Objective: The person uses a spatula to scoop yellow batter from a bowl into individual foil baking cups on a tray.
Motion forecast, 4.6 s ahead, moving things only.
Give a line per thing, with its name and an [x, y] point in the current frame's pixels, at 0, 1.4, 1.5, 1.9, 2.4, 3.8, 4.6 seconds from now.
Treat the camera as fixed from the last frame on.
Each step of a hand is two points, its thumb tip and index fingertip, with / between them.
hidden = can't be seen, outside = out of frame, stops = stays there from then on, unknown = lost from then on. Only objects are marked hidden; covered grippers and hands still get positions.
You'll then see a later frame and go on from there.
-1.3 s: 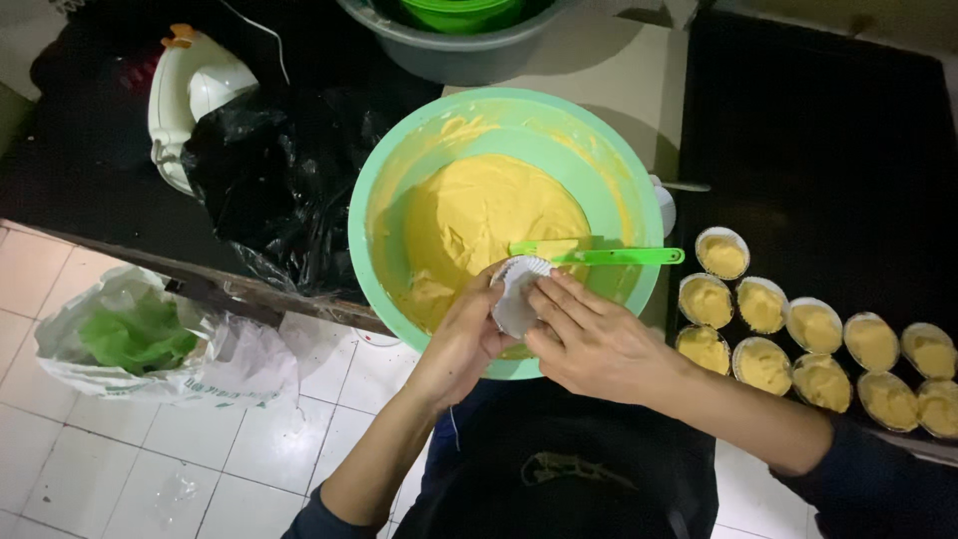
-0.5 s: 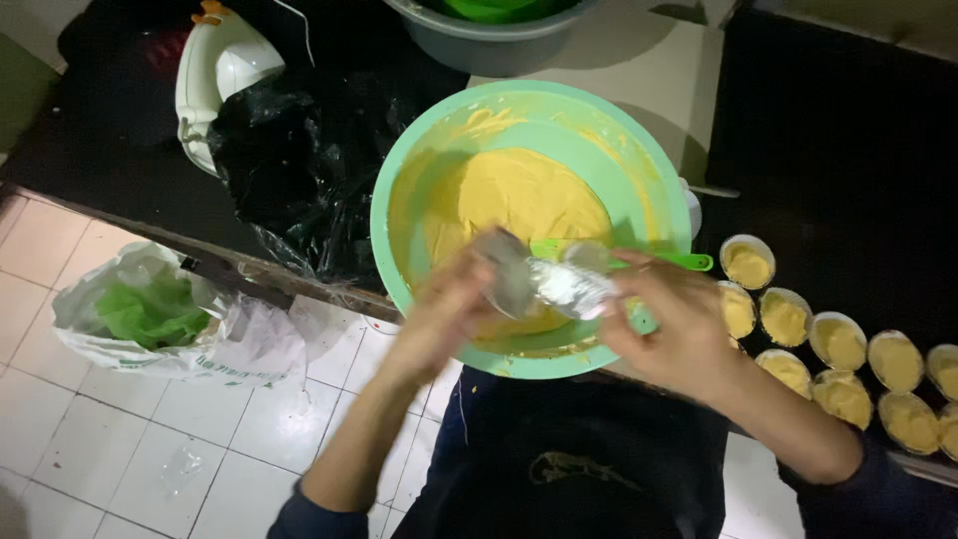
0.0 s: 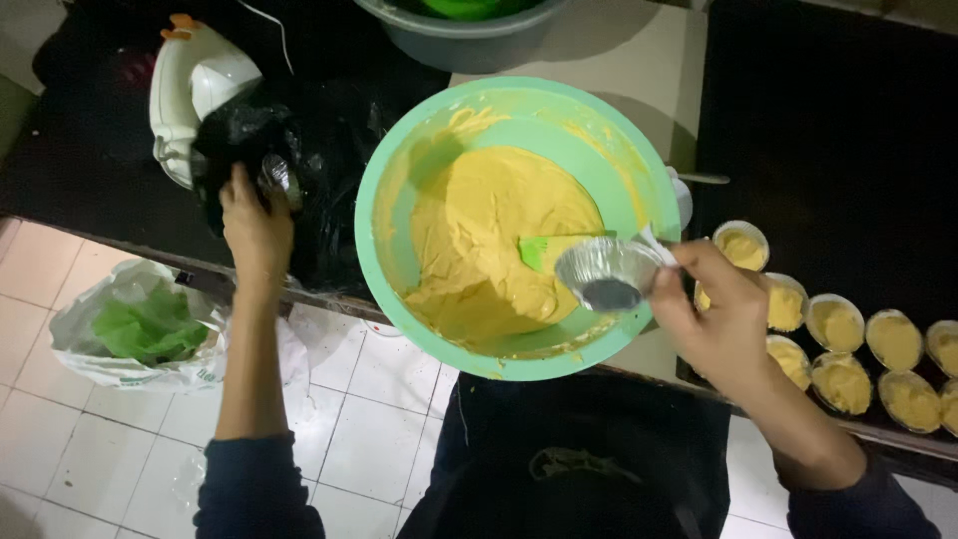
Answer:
green spatula: [566, 247] [449, 192] [453, 218] [475, 277] [573, 177] [498, 280] [519, 203]
foil baking cup: [611, 273] [364, 324] [365, 323] [370, 310] [499, 248] [379, 221] [440, 240]
left hand: [277, 188]/[249, 168] [357, 325]/[351, 298] [359, 323]/[354, 295] [364, 312]/[367, 285] [478, 256]/[483, 225] [335, 221]/[368, 194] [380, 230]/[422, 215]
right hand: [664, 268]/[659, 272] [481, 183]/[478, 193] [490, 209]/[488, 220] [505, 269]/[503, 278] [610, 208]/[602, 179] [524, 272]/[527, 281] [554, 218]/[540, 195]

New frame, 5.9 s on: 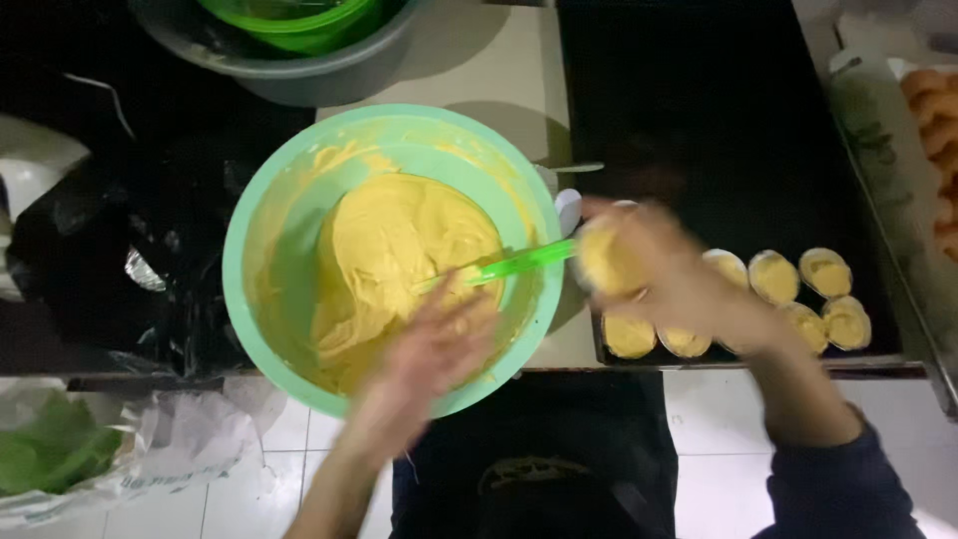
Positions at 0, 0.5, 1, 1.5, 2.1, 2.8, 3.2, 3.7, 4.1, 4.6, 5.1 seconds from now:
foil baking cup: [611, 255] [692, 221] stops
foil baking cup: [144, 269] [144, 269] [147, 260] [158, 241] [160, 234] [125, 254] [379, 317] [488, 333] [496, 340] [491, 343] [488, 345]
white paper liner: hidden hidden hidden hidden hidden hidden [584, 199] [487, 329] [498, 344] [493, 347] [490, 349]
left hand: [414, 321]/[439, 268] [148, 288]/[149, 262] [160, 278]/[134, 256] [174, 251]/[123, 240] [165, 248]/[149, 227] [152, 254]/[101, 238] [333, 321]/[311, 269] [467, 354]/[456, 290] [487, 374]/[470, 302] [476, 370]/[467, 303] [476, 355]/[475, 303]
right hand: [597, 304]/[583, 215] [672, 217]/[698, 182] [570, 246]/[575, 258] [568, 239]/[559, 222] [567, 238]/[568, 222] [568, 221]/[571, 221] [601, 216]/[599, 219] [493, 362]/[474, 346] [497, 347]/[489, 338] [492, 349]/[480, 342] [485, 355]/[470, 347]

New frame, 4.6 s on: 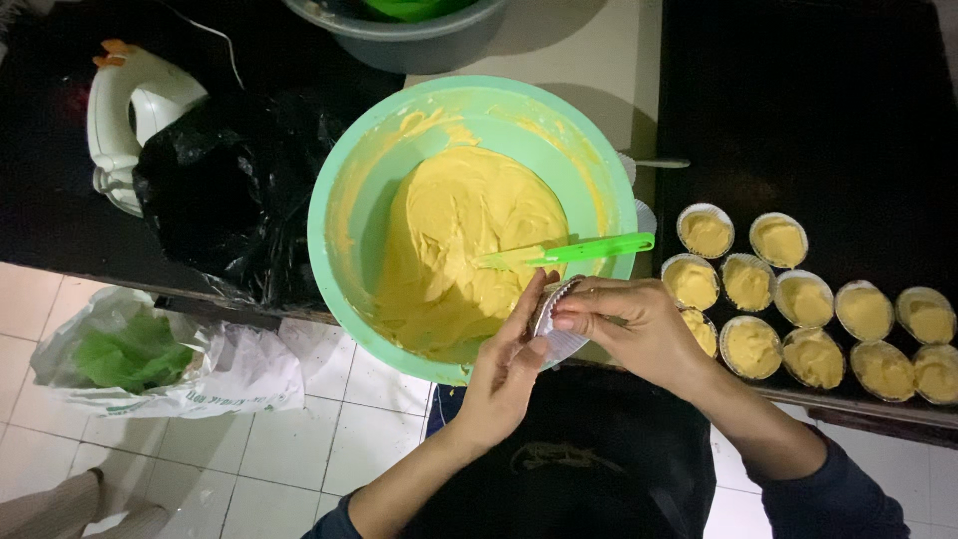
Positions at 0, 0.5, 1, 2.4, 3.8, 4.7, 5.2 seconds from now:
green spatula: [566, 252] [566, 252] [566, 252] [566, 252] [487, 140] [448, 280] [532, 223]
foil baking cup: [557, 319] [553, 320] [552, 318] [480, 322] [296, 350] [298, 324] [453, 242]
white paper liner: [561, 322] [557, 323] [557, 322] [480, 322] [296, 350] [298, 324] [453, 242]
left hand: [544, 339]/[541, 275] [544, 326]/[548, 276] [537, 333]/[541, 272] [477, 311]/[475, 293] [292, 357]/[277, 331] [287, 331]/[278, 299] [430, 245]/[442, 214]
right hand: [558, 324]/[548, 315] [552, 328]/[538, 318] [551, 320]/[540, 321] [756, 203]/[772, 201] [526, 141]/[504, 132] [492, 278]/[483, 285] [566, 254]/[563, 221]

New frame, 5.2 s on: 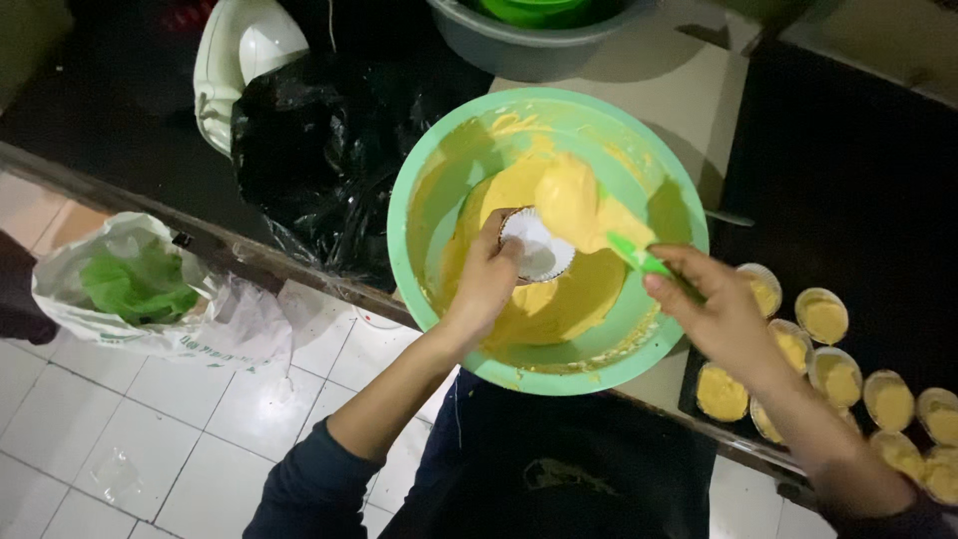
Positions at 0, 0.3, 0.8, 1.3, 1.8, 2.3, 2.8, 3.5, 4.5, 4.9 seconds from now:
green spatula: [621, 244] [602, 255] [597, 262] [520, 307] [579, 270] [593, 274] [659, 285] stops
foil baking cup: [534, 246] [540, 241] [512, 230] [378, 233] [420, 239] [504, 249] [565, 298] [903, 324] [851, 314] [851, 314]
white paper liner: [534, 246] [540, 241] [509, 227] [378, 233] [420, 239] [504, 249] [565, 298] [903, 324] [851, 314] [851, 314]
left hand: [512, 243]/[528, 216] [529, 237]/[535, 211] [482, 242]/[500, 209] [329, 247]/[356, 200] [382, 242]/[415, 211] [472, 246]/[505, 229] [537, 282]/[553, 259] [436, 247]/[432, 241] [321, 218]/[330, 203] [324, 180]/[320, 176]
right hand: [650, 281]/[648, 249] [655, 282]/[649, 262] [684, 292]/[651, 275] [555, 312]/[536, 306] [616, 290]/[599, 293] [677, 290]/[636, 277] [610, 351]/[607, 259] [878, 332]/[921, 300] [660, 271]/[659, 269] [680, 271]/[688, 275]

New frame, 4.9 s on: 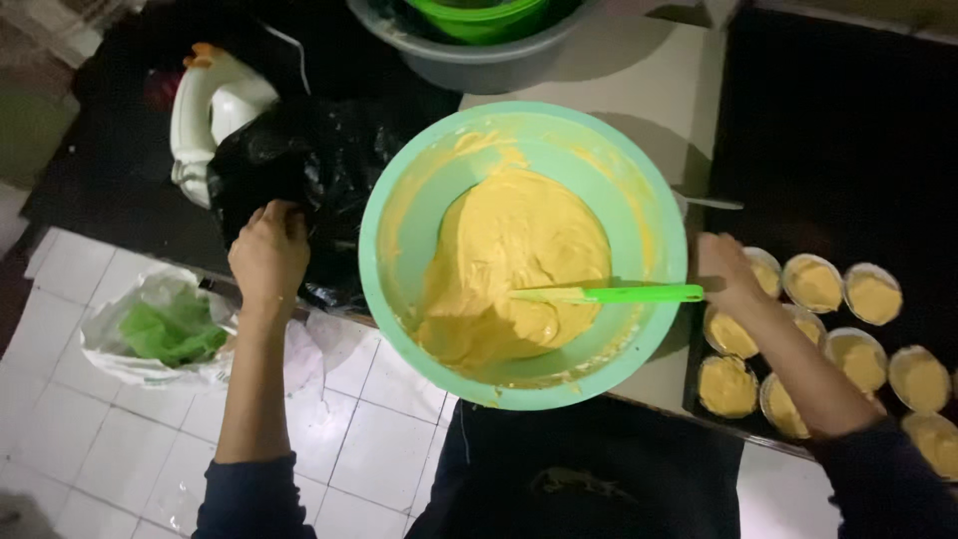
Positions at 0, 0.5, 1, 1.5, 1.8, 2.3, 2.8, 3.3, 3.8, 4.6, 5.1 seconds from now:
green spatula: [606, 293] [606, 293] [606, 293] [606, 293] [606, 293] [606, 293] [572, 293] [460, 193] [471, 313] [594, 217] [589, 245]
foil baking cup: hidden hidden hidden [273, 165] [406, 292] [536, 339] [370, 244] [352, 241] [359, 243] [513, 255] [523, 256]
white paper liner: hidden [757, 316] [734, 357] [753, 385] [690, 312] [536, 338] [370, 244] [352, 241] [358, 243] [512, 255] [523, 256]
left hand: [296, 222]/[294, 219] [293, 200]/[295, 192] [293, 191]/[287, 188] [262, 177]/[258, 164] [354, 308]/[357, 288] [489, 330]/[510, 305] [356, 247]/[351, 218] [338, 248]/[322, 222] [344, 249]/[332, 224] [488, 253]/[501, 224] [503, 253]/[509, 218]
right hand: [671, 263]/[682, 266] [800, 310]/[789, 311] [777, 356]/[771, 362] [788, 372]/[785, 390] [700, 343]/[709, 328] [549, 379]/[524, 367] [589, 293]/[590, 295] [495, 188]/[491, 192] [496, 310]/[501, 326] [626, 250]/[625, 219] [615, 268]/[621, 251]

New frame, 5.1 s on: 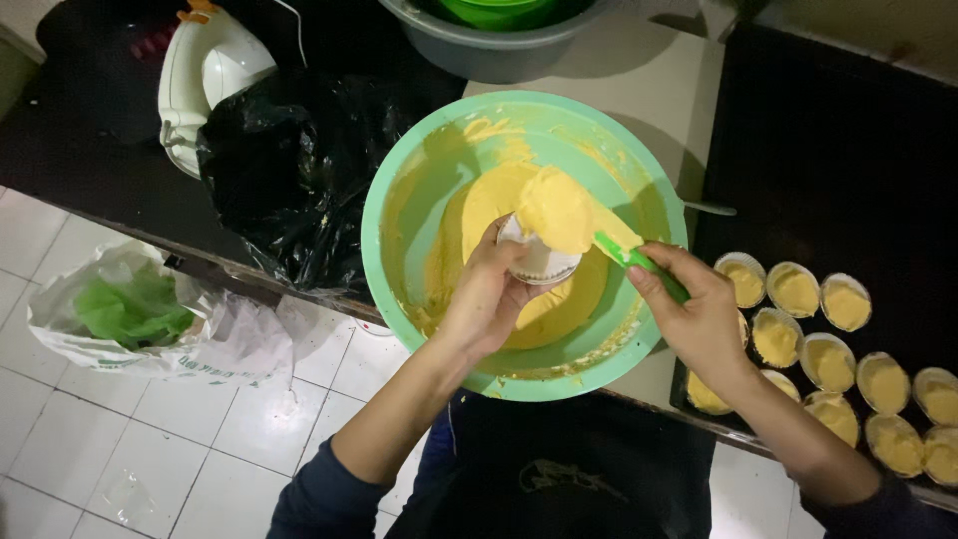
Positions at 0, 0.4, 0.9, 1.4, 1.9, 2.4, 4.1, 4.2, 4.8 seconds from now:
green spatula: [606, 244] [593, 250] [614, 250] [565, 316] [552, 309] [582, 267] [595, 288] stops
foil baking cup: [539, 252] [541, 234] [504, 223] [447, 220] [399, 227] [474, 253] [867, 320] stops
white paper liner: [539, 252] [541, 234] [504, 223] [447, 220] [399, 227] [474, 253] [867, 320] stops
left hand: [521, 247]/[525, 213] [510, 236]/[529, 209] [473, 227]/[504, 202] [398, 223]/[439, 199] [351, 227]/[392, 209] [434, 243]/[464, 226] [377, 309]/[388, 277] [343, 287]/[344, 238] [282, 175]/[282, 159]
right hand: [631, 268]/[637, 252] [647, 271]/[635, 254] [694, 266]/[671, 268] [600, 316]/[586, 315] [594, 314]/[581, 320] [665, 264]/[622, 262] [779, 269]/[769, 249] [693, 268]/[684, 267] [659, 269]/[669, 270]

